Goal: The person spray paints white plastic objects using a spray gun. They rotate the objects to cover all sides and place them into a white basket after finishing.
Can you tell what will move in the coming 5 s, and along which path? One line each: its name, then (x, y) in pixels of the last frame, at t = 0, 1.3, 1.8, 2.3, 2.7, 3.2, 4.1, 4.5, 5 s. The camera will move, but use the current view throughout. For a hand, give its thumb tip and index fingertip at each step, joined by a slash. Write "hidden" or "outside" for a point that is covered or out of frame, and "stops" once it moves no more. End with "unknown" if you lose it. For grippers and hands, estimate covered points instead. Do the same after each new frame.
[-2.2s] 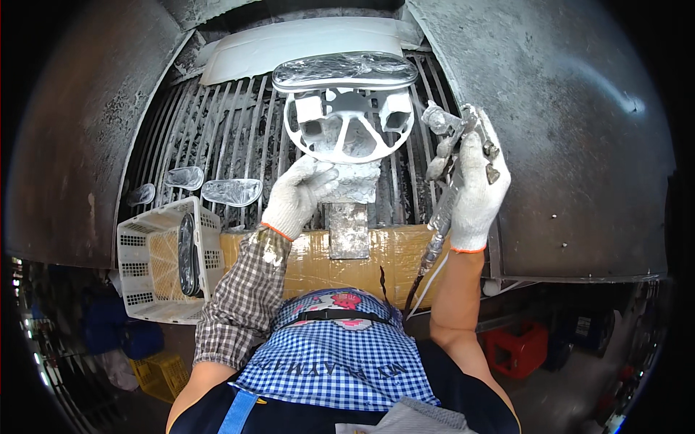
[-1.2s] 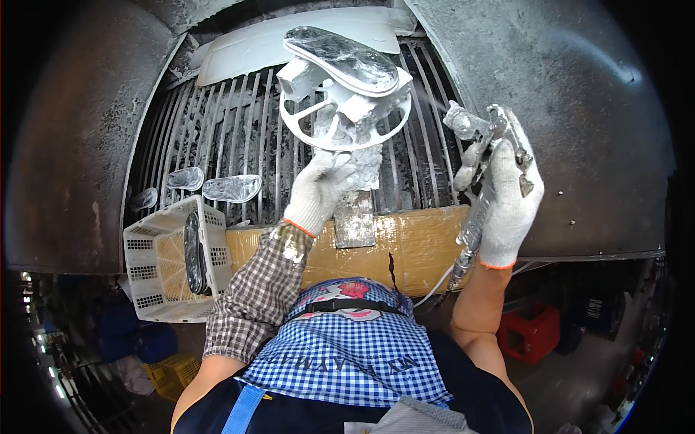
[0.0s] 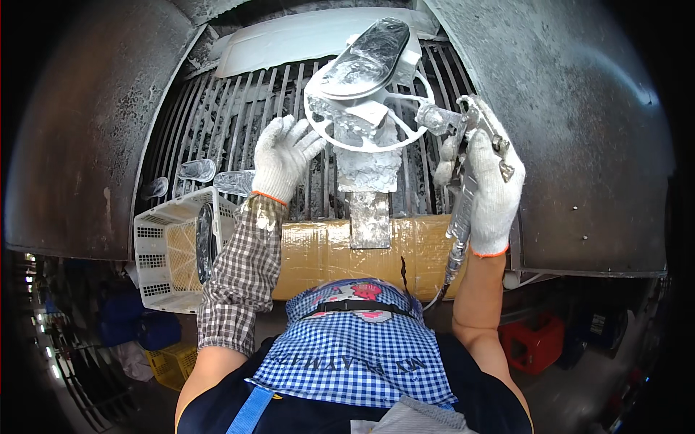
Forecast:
paint-stained metal spray gun: (456, 126) (508, 124) (428, 117) (475, 125) (503, 139) (503, 153) (443, 125) (468, 106) (432, 125)
left hand: (278, 119)/(294, 122) (333, 146)/(351, 147) (329, 145)/(346, 147) (319, 145)/(338, 143) (305, 141)/(329, 138) (297, 141)/(317, 139) (292, 139)/(315, 134) (286, 129)/(303, 130) (292, 131)/(304, 137)
right hand: (474, 133)/(467, 104) (521, 124)/(526, 105) (444, 128)/(449, 97) (488, 132)/(490, 105) (514, 151)/(518, 124) (520, 169)/(517, 137) (458, 137)/(454, 108) (479, 106)/(478, 86) (453, 135)/(446, 104)

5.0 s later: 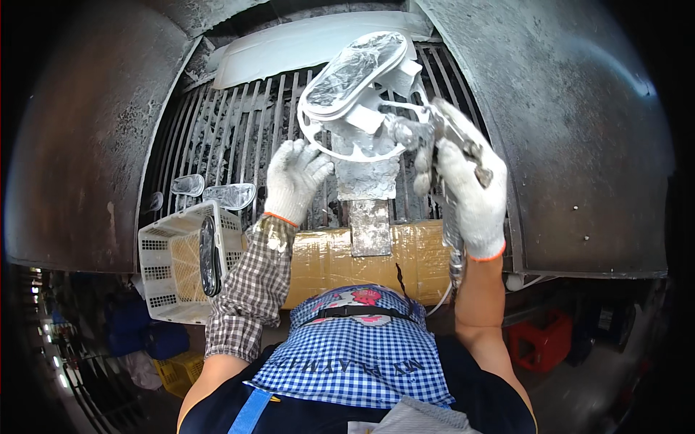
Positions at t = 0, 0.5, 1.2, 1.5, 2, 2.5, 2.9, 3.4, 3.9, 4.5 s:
paint-stained metal spray gun: (424, 132) (475, 166) (455, 159) (383, 126) (439, 111) (479, 112) (462, 107) (423, 113) (465, 166) (458, 217)
film-wrapped shoe sole: (355, 74) (355, 74) (355, 74) (355, 74) (355, 74) (355, 74) (355, 74) (355, 74) (355, 74) (343, 60)
left hand: (289, 142)/(301, 147) (330, 153)/(348, 149) (358, 152)/(372, 151) (359, 151)/(374, 151) (357, 153)/(375, 154) (356, 155)/(377, 158) (355, 155)/(376, 159) (360, 161)/(377, 163) (351, 106)/(357, 104) (365, 78)/(353, 69)
right hand: (444, 142)/(438, 110) (493, 172)/(492, 141) (466, 171)/(467, 133) (405, 147)/(411, 96) (453, 115)/(451, 84) (493, 113)/(494, 88) (477, 111)/(479, 84) (440, 123)/(441, 90) (472, 167)/(474, 142) (464, 221)/(470, 197)

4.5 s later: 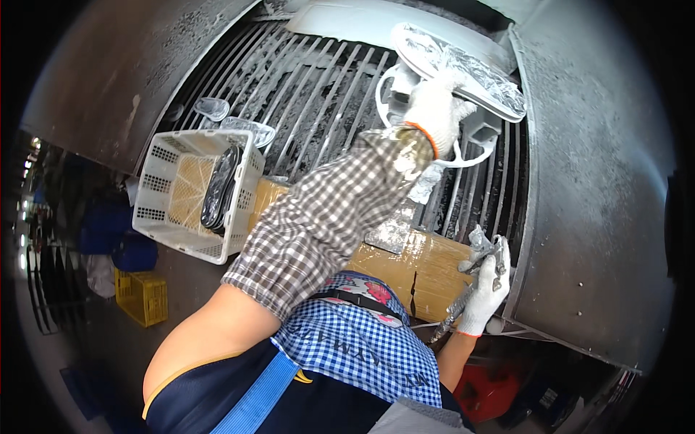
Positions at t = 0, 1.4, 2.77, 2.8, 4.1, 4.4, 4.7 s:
paint-stained metal spray gun: (484, 250) (443, 247) (453, 255) (454, 256) (391, 246) (426, 247) (417, 250)
film-wrapped shoe sole: (459, 71) (313, 119) stops
film-wrapped shoe sole: (219, 187) (219, 187) (204, 177) (196, 176) (412, 214) stops
left hand: (466, 95)/(457, 81) (318, 150)/(323, 152) (178, 197)/(182, 189) (170, 195)/(174, 184) (362, 205)/(383, 208) stops
right hand: (490, 255)/(500, 237) (437, 254)/(452, 235) (447, 268)/(469, 246) (448, 268)/(470, 246) (383, 262)/(413, 213) (415, 258)/(449, 216) (403, 260)/(436, 217)

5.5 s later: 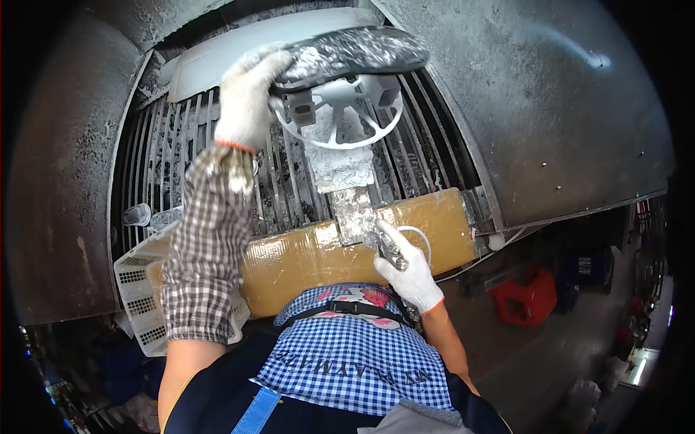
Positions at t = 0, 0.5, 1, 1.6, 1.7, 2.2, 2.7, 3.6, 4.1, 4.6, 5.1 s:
paint-stained metal spray gun: (387, 246) (388, 242) (386, 241) (395, 223) (398, 206) (339, 112) (363, 102) (392, 101) (428, 101) (426, 102) (460, 105)
film-wrapped shoe sole: (347, 55) (335, 47) (341, 52) (338, 55) stops
left hand: (285, 57)/(285, 51) (278, 39)/(283, 37) (290, 45)/(293, 44) (272, 57)/(271, 56) (254, 74)/(250, 70) (317, 161)/(324, 143) (328, 159)/(335, 140) (332, 159)/(341, 140) (330, 154)/(344, 146) (327, 154)/(339, 144) (315, 156)/(327, 144)
right hand: (380, 263)/(379, 226) (384, 260)/(383, 223) (381, 258)/(380, 223) (387, 239)/(393, 205) (394, 220)/(401, 183) (343, 139)/(352, 81) (369, 118)/(380, 78) (393, 118)/(403, 87) (433, 107)/(444, 83) (434, 112)/(442, 85) (460, 111)/(471, 89)

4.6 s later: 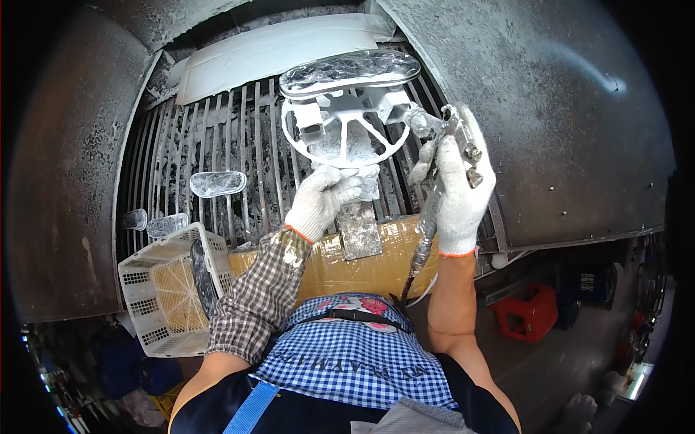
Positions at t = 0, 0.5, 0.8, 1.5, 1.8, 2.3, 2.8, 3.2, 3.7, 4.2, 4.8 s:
paint-stained metal spray gun: (439, 129) (474, 133) (452, 136) (481, 162) (471, 172) (470, 168) (439, 150) (446, 138) (463, 136) (483, 142) (418, 134)
left hand: (336, 171)/(348, 161) (324, 172)/(336, 160) (315, 172)/(327, 158) (296, 165)/(309, 153) (330, 180)/(340, 173) (332, 176)/(342, 163) (311, 169)/(323, 153) (295, 164)/(310, 148) (278, 147)/(291, 142) (279, 149)/(292, 144) (326, 172)/(340, 167)
right hand: (446, 141)/(456, 111) (473, 141)/(485, 115) (457, 148)/(467, 118) (494, 175)/(502, 141) (485, 188)/(492, 148) (475, 188)/(482, 147) (449, 162)/(454, 126) (454, 148)/(458, 117) (476, 145)/(479, 116) (485, 151)/(496, 126) (421, 153)/(437, 114)

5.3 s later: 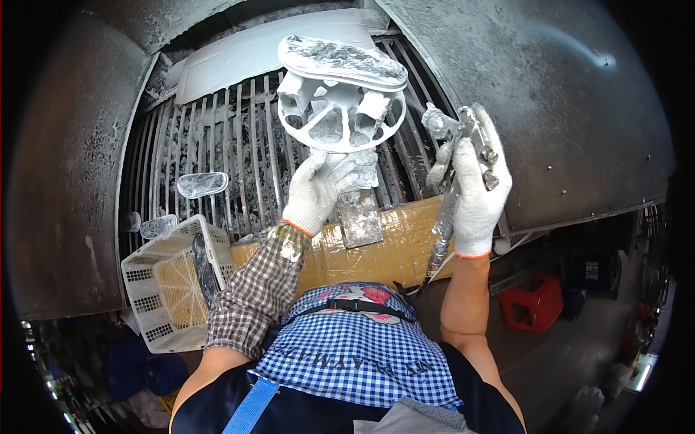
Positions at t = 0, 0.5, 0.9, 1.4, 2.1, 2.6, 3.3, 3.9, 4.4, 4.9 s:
paint-stained metal spray gun: (454, 130) (465, 149) (460, 148) (431, 149) (458, 138) (450, 186) (441, 225) (417, 242) (407, 241) (407, 238)
film-wrapped shoe sole: (343, 62) (343, 62) (343, 62) (343, 62) (343, 62) (343, 62) (343, 62) (239, 95) (268, 197) (255, 175)
left hand: (318, 154)/(335, 147) (295, 150)/(313, 140) (294, 153)/(308, 147) (304, 154)/(322, 144) (276, 144)/(291, 139) (284, 141)/(300, 133) (345, 68)/(352, 72) (251, 105)/(241, 90) (261, 194)/(263, 187) (271, 189)/(279, 190)
right hand: (460, 141)/(470, 111) (477, 161)/(485, 127) (470, 165)/(476, 128) (442, 164)/(443, 123) (468, 144)/(472, 117) (447, 197)/(457, 172) (439, 232)/(448, 212) (416, 246)/(423, 225) (406, 248)/(409, 227) (407, 244)/(410, 223)

